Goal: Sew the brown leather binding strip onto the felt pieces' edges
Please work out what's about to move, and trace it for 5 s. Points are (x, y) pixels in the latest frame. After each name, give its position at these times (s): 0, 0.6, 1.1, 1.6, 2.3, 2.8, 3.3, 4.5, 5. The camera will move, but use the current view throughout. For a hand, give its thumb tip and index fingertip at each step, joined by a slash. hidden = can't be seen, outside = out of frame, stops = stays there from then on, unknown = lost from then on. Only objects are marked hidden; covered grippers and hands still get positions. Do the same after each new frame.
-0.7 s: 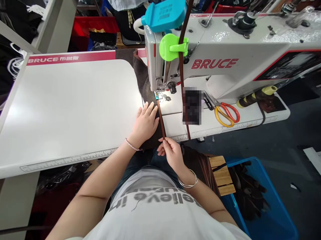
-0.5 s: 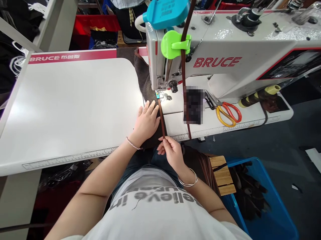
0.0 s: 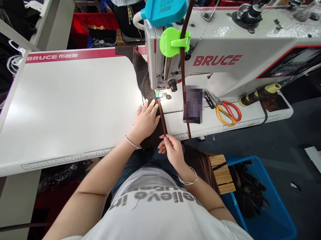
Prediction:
dark brown felt piece: (152, 124) (152, 123) (152, 118) (151, 118) (150, 117) (149, 117) (148, 115) stops
left hand: (158, 116)/(158, 105) (158, 115)/(159, 106) (154, 116)/(161, 109) (159, 120)/(159, 110) (161, 124)/(161, 113) (160, 124)/(160, 113) (158, 123)/(160, 113) (160, 125)/(160, 114) (161, 125)/(161, 114)

